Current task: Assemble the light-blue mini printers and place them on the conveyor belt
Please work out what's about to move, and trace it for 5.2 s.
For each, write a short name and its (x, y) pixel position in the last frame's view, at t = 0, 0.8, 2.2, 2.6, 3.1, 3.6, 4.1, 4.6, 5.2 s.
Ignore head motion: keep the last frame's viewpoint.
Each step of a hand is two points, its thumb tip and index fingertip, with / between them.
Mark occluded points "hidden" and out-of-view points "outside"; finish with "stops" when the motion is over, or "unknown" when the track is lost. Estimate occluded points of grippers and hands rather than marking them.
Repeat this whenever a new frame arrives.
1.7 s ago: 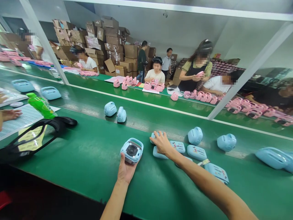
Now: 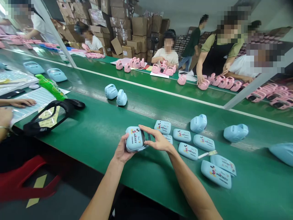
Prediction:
light-blue mini printer body: (135, 141) (134, 140) (131, 144) (131, 144) (133, 143) (127, 133) (131, 140) (129, 136) (127, 130)
light-blue Mickey cover: (134, 137) (140, 140) (138, 144) (138, 145) (139, 145) (127, 134) (132, 147) (132, 143) (128, 138)
left hand: (130, 133)/(135, 131) (134, 135)/(134, 127) (134, 142)/(130, 130) (136, 141)/(130, 131) (136, 139)/(131, 131) (125, 136)/(121, 129) (122, 129)/(128, 133) (121, 127)/(128, 133) (115, 121)/(124, 123)
right hand: (142, 145)/(138, 127) (138, 158)/(134, 129) (135, 163)/(132, 135) (137, 161)/(132, 137) (135, 163)/(132, 136) (138, 136)/(139, 126) (133, 141)/(135, 131) (140, 127)/(136, 133) (126, 133)/(131, 124)

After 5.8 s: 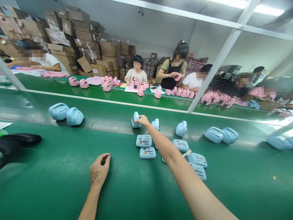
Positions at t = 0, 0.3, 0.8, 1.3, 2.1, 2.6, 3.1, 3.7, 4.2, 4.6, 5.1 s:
light-blue mini printer body: (156, 125) (156, 125) (150, 124) (121, 158) (118, 164) (115, 171) (121, 168) (117, 173) (116, 176) (114, 170) (116, 160)
light-blue Mickey cover: (144, 141) (144, 141) (144, 141) (142, 140) (123, 159) (122, 169) (118, 167) (123, 172) (123, 174) (115, 168) (117, 169)
left hand: (110, 157)/(110, 155) (109, 157)/(111, 156) (113, 153)/(114, 152) (105, 159)/(115, 150) (114, 160)/(113, 154) (115, 163)/(114, 157) (112, 163)/(117, 159) (118, 167)/(115, 159) (119, 169)/(115, 161) (112, 165)/(108, 160) (102, 157)/(109, 158)
right hand: (135, 121)/(136, 119) (153, 121)/(148, 121) (151, 117)/(154, 119) (141, 146)/(141, 137) (122, 162)/(126, 154) (119, 188)/(114, 158) (129, 163)/(122, 151) (122, 195)/(113, 163) (121, 198)/(111, 167) (117, 186)/(117, 154) (118, 173)/(121, 150)

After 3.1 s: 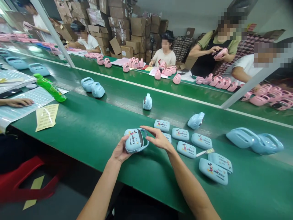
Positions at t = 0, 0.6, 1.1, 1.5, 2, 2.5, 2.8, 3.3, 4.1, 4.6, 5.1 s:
light-blue mini printer body: (136, 141) (132, 144) (131, 146) (130, 141) (132, 134) (129, 135) (129, 134) (158, 103) (130, 127) (133, 131) (127, 132)
light-blue Mickey cover: (134, 139) (138, 145) (138, 146) (132, 139) (133, 141) (132, 143) (133, 140) (154, 107) (139, 135) (132, 133) (127, 131)
left hand: (130, 135)/(133, 133) (134, 139)/(132, 133) (135, 141)/(132, 134) (129, 136)/(127, 132) (122, 128)/(127, 130) (122, 128)/(128, 134) (122, 124)/(128, 129) (130, 130)/(127, 129) (134, 134)/(130, 122) (142, 136)/(132, 124) (122, 128)/(123, 127)
right hand: (144, 139)/(139, 127) (135, 161)/(130, 135) (134, 163)/(129, 138) (132, 154)/(134, 129) (134, 144)/(138, 127) (138, 127)/(138, 133) (138, 124)/(135, 129) (159, 101)/(159, 104) (147, 122)/(144, 121) (150, 120)/(138, 125) (137, 126)/(134, 129)

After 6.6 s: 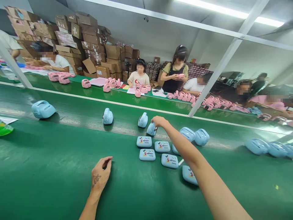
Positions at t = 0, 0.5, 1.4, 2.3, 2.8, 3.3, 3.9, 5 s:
light-blue mini printer body: (152, 128) (141, 142) (118, 161) (114, 164) (112, 166) (115, 167) stops
light-blue Mickey cover: (144, 142) (144, 142) (141, 140) (126, 155) (120, 161) (113, 164) (120, 167) (121, 169)
left hand: (112, 160)/(112, 159) (112, 149)/(119, 147) (101, 159)/(110, 153) (113, 158)/(107, 153) (118, 162)/(108, 154) (106, 160)/(112, 155) (114, 160)/(116, 156) (116, 162)/(113, 154)
right hand: (150, 124)/(151, 121) (141, 130)/(142, 132) (144, 145)/(142, 136) (125, 157)/(122, 152) (116, 170)/(119, 153) (125, 166)/(119, 154) (118, 186)/(114, 157) (120, 191)/(113, 158)

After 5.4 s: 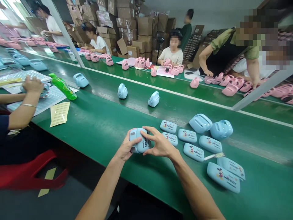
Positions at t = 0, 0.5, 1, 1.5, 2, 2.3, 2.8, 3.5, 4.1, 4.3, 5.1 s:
light-blue mini printer body: (138, 141) (139, 141) (137, 139) (137, 135) (136, 135) (135, 133) (162, 102) (159, 98) stops
light-blue mini printer body: (201, 123) (201, 123) (201, 123) (201, 123) (201, 123) (201, 123) (201, 123) (187, 116) (174, 127) (160, 134) (135, 135)
light-blue Mickey cover: (143, 142) (144, 143) (142, 140) (137, 141) (138, 142) (138, 139) (158, 106) hidden hidden hidden hidden
left hand: (142, 137)/(137, 129) (141, 137)/(138, 131) (138, 136)/(134, 129) (127, 126)/(132, 127) (128, 126)/(133, 133) (127, 122)/(134, 128) (133, 128)/(132, 127) (136, 131)/(136, 131) (156, 140)/(158, 128) (154, 142)/(155, 128) (136, 138)/(132, 128)
right hand: (143, 157)/(138, 132) (141, 157)/(137, 133) (139, 151)/(140, 126) (140, 144)/(144, 125) (144, 127)/(142, 131) (144, 123)/(142, 128) (165, 95)/(163, 100) (183, 109)/(184, 107) (161, 115)/(162, 109) (158, 113)/(158, 113) (166, 130)/(167, 123)

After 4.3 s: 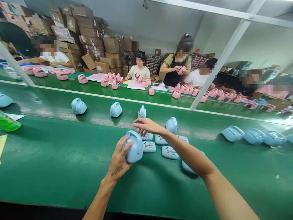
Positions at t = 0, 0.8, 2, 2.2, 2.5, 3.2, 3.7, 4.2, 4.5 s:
light-blue mini printer body: (133, 147) (110, 156) (106, 158) (106, 158) (107, 154) (113, 153) (112, 156) (117, 158) (118, 156)
light-blue Mickey cover: (147, 136) (147, 136) (141, 136) (145, 131) (137, 139) (123, 148) (121, 152) (117, 155) (116, 154)
left hand: (134, 157)/(133, 143) (114, 159)/(109, 150) (112, 159)/(107, 151) (109, 158)/(106, 151) (106, 153)/(105, 148) (117, 150)/(108, 145) (115, 151)/(111, 145) (113, 150)/(118, 148) (110, 151)/(117, 148)
right hand: (133, 128)/(134, 127) (146, 141)/(145, 134) (147, 140)/(141, 130) (147, 132)/(144, 126) (145, 136)/(135, 139) (122, 151)/(123, 140) (117, 170)/(118, 145) (125, 164)/(119, 146) (127, 157)/(121, 144)

